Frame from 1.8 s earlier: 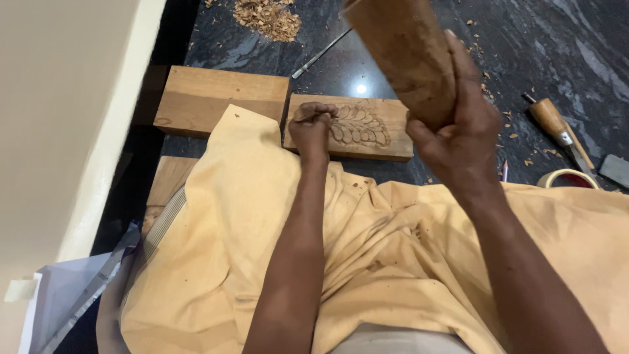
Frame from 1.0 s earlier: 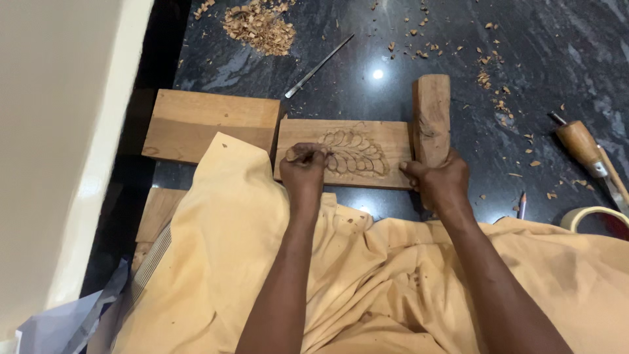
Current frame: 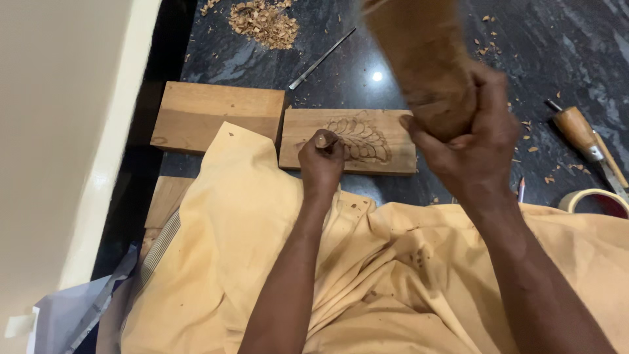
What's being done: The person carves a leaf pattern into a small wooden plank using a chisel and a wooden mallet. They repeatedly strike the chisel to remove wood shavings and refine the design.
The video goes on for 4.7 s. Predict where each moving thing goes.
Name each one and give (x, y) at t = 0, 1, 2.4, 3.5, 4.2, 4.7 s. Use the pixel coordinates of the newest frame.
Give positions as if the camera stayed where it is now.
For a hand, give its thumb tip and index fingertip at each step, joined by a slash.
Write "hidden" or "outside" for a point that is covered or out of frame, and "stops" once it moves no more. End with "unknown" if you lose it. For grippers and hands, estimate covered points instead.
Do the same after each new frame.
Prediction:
wooden block mallet: (428, 64) (363, 109) (433, 163) (443, 150) (436, 120) (437, 129)
small wooden-handled chisel: (324, 142) (329, 137) (325, 100) (377, 109) (378, 118) (379, 122)
left hand: (340, 141)/(337, 140) (340, 134)/(337, 131) (344, 108)/(344, 107) (360, 127)/(370, 127) (363, 136)/(370, 136) (361, 140)/(368, 140)
right hand: (408, 124)/(458, 80) (394, 139)/(390, 84) (412, 185)/(423, 179) (416, 179)/(428, 178) (430, 163)/(454, 111) (427, 171)/(454, 120)

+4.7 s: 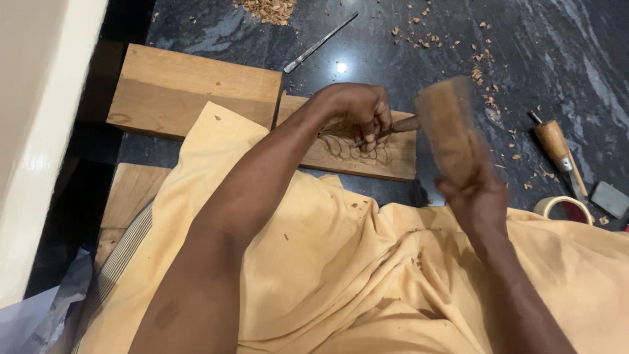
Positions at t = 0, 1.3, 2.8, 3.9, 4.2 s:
wooden block mallet: (452, 143) (485, 160) (449, 157) (443, 94) (485, 152)
small wooden-handled chisel: (392, 129) (390, 126) (390, 131) (306, 55) (382, 74)
wooden plank with carved leaf: (346, 139) (346, 139) (346, 139) (353, 120) (356, 125)
left hand: (371, 145)/(378, 146) (371, 140)/(383, 142) (369, 146)/(376, 145) (318, 75)/(321, 68) (383, 88)/(387, 88)
right hand: (437, 184)/(471, 136) (448, 198)/(486, 164) (435, 199)/(475, 148) (418, 133)/(450, 115) (451, 179)/(474, 168)

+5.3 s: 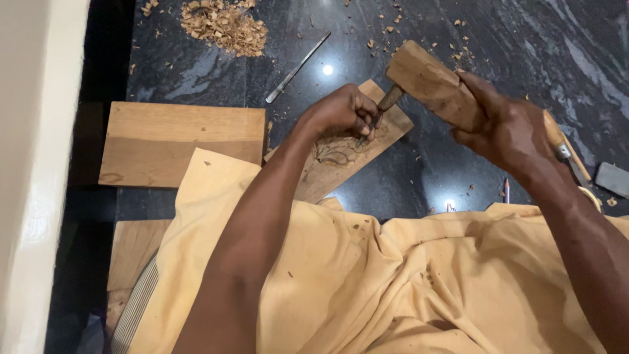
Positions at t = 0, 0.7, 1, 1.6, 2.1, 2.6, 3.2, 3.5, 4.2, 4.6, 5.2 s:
wooden block mallet: (439, 90) (474, 71) (489, 107) (486, 138) (507, 107) (441, 112) (467, 113) (482, 118) (430, 106) (474, 98) (424, 71)
small wooden-handled chisel: (383, 106) (385, 109) (371, 109) (386, 108) (389, 113) (393, 120) (386, 115) (381, 103) (384, 114) (363, 99) (371, 103)
left hand: (367, 132)/(378, 128) (367, 137)/(376, 134) (357, 136)/(366, 132) (370, 134)/(379, 130) (374, 136)/(383, 133) (372, 143)/(382, 140) (367, 137)/(376, 135) (368, 129)/(376, 126) (367, 135)/(375, 136) (359, 118)/(364, 117) (363, 125)/(369, 124)
right hand: (461, 131)/(471, 67) (448, 123)/(480, 66) (467, 156)/(511, 102) (459, 181)/(494, 139) (470, 156)/(515, 112) (452, 147)/(487, 97) (451, 165)/(493, 110) (453, 165)/(502, 115) (441, 150)/(468, 90) (454, 150)/(498, 92) (432, 106)/(460, 48)

